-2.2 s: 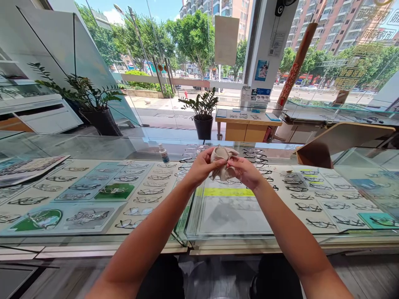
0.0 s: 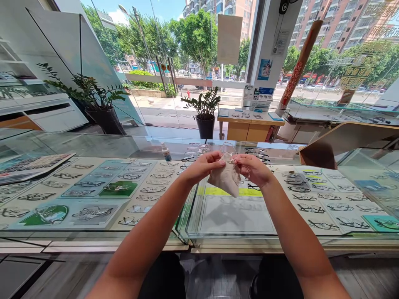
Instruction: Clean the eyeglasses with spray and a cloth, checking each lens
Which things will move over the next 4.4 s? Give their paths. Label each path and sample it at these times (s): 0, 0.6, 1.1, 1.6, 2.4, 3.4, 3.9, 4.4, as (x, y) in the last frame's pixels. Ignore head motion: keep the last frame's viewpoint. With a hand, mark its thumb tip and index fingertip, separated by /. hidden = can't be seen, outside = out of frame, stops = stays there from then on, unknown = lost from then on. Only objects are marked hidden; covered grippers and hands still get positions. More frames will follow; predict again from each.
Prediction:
beige cleaning cloth: (226, 177) (230, 171) (232, 173) (230, 175) (229, 173) (225, 176) (218, 164) (219, 164)
clear plastic-framed eyeglasses: (233, 162) (239, 149) (239, 151) (237, 151) (235, 151) (234, 151) (225, 159) (224, 158)
left hand: (226, 163)/(226, 163) (230, 157)/(221, 160) (235, 163)/(235, 166) (237, 165)/(236, 168) (240, 171)/(238, 167) (230, 157)/(231, 164) (216, 146)/(224, 153) (216, 146)/(226, 153)
right hand: (236, 160)/(235, 163) (242, 149)/(241, 152) (240, 150)/(241, 152) (238, 151)/(239, 155) (235, 153)/(237, 157) (235, 154)/(232, 157) (232, 159)/(234, 163) (229, 162)/(231, 167)

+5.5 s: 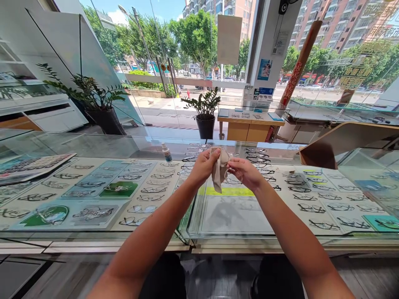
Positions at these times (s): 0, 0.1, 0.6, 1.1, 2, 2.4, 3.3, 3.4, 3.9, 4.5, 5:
beige cleaning cloth: (219, 169) (221, 167) (217, 170) (217, 171) (227, 209) stops
clear plastic-framed eyeglasses: (224, 159) (225, 161) (226, 159) (230, 151) (235, 152) (230, 160) (236, 151) (232, 125) (222, 79) (230, 88) (236, 90)
left hand: (222, 150)/(222, 159) (223, 153)/(224, 157) (225, 153)/(221, 158) (219, 147)/(223, 154) (223, 160)/(222, 169) (220, 155)/(219, 156) (232, 152)/(220, 132) (226, 129)/(204, 105) (214, 96)/(176, 64) (221, 102)/(192, 76) (226, 104)/(207, 81)
right hand: (228, 163)/(228, 166) (230, 162)/(230, 165) (224, 165)/(223, 168) (238, 154)/(236, 156) (245, 151)/(244, 156) (243, 157)/(243, 161) (268, 140)/(263, 142) (270, 134)/(272, 125) (244, 113)/(278, 65) (249, 110)/(268, 84) (255, 108)/(267, 85)

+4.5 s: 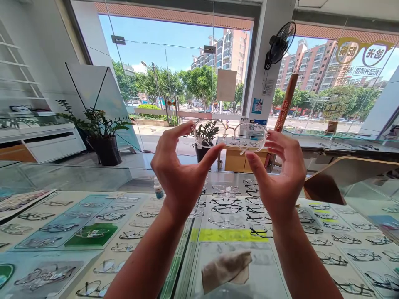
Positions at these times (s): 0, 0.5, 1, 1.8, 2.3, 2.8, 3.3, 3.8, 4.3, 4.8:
clear plastic-framed eyeglasses: (229, 135) (235, 135) (236, 138) (239, 138) (241, 139) (239, 138) (237, 138) (236, 138) (229, 136) (232, 138)
left hand: (221, 146)/(194, 126) (226, 148)/(208, 128) (226, 149)/(209, 129) (229, 151)/(210, 135) (234, 154)/(211, 138) (230, 152)/(212, 132) (227, 147)/(210, 125) (227, 145)/(209, 123) (226, 150)/(194, 125) (227, 150)/(194, 125)
right hand: (249, 155)/(266, 132) (255, 151)/(265, 130) (254, 152)/(264, 133) (260, 152)/(271, 129) (261, 155)/(271, 131) (260, 156)/(271, 134) (252, 162)/(274, 131) (251, 160)/(270, 132) (254, 156)/(262, 130) (275, 149)/(272, 133)

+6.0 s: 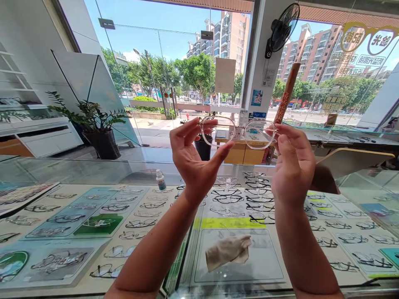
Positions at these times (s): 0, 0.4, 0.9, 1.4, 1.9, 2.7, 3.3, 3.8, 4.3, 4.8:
clear plastic-framed eyeglasses: (239, 133) (244, 137) (243, 138) (239, 136) (237, 132) (239, 134) (235, 138) (220, 172) (217, 172) (222, 179)
left hand: (238, 145)/(201, 121) (243, 149)/(208, 126) (241, 149)/(209, 127) (238, 145)/(207, 129) (230, 137)/(207, 129) (230, 136)/(236, 151) (149, 119)/(167, 119) (64, 123)/(113, 109) (75, 117)/(119, 110) (99, 122)/(120, 136)
right hand: (281, 138)/(275, 128) (286, 133)/(277, 132) (282, 133)/(273, 131) (273, 130)/(262, 133) (250, 142)/(250, 138) (240, 148)/(239, 144) (239, 145)/(237, 145) (227, 169)/(227, 170) (227, 174)/(225, 175) (229, 180)/(228, 184)

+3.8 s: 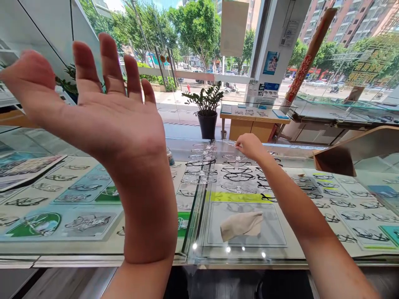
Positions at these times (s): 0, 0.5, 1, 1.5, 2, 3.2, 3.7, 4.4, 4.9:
thin metal-framed eyeglasses: hidden hidden hidden hidden (200, 177) (240, 161) stops
left hand: (1, 62)/(82, 46) (12, 48)/(90, 46) unknown
right hand: (237, 146)/(237, 148) (235, 151)/(233, 152) (241, 158)/(238, 162) (244, 165)/(260, 175) (249, 161)/(261, 172) (253, 167)/(259, 167) (248, 172)/(258, 166) (241, 169)/(242, 172) (250, 161)/(250, 165)

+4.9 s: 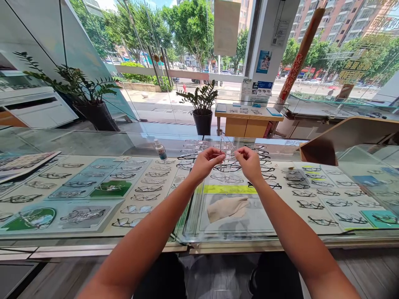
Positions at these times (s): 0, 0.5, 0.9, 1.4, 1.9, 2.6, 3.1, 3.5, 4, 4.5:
thin metal-framed eyeglasses: (224, 154) (231, 153) (231, 153) (225, 145) (226, 152) (228, 152) (235, 151) (239, 149) stops
small spray bottle: (161, 150) (161, 150) (161, 150) (161, 150) (161, 150) (161, 150) (161, 150) (160, 150) (160, 150) (204, 152)
left hand: (226, 157)/(222, 155) (230, 161)/(227, 160) (231, 162)/(228, 160) (224, 153)/(219, 153) (229, 161)/(218, 152) (232, 167)/(222, 154) (176, 138)/(181, 148) unknown
right hand: (235, 152)/(236, 156) (234, 153)/(249, 142) (237, 155)/(248, 141) (242, 159)/(241, 148) (228, 157)/(224, 156) (225, 159)/(224, 161) (230, 154)/(228, 154) (233, 152)/(231, 153) stops

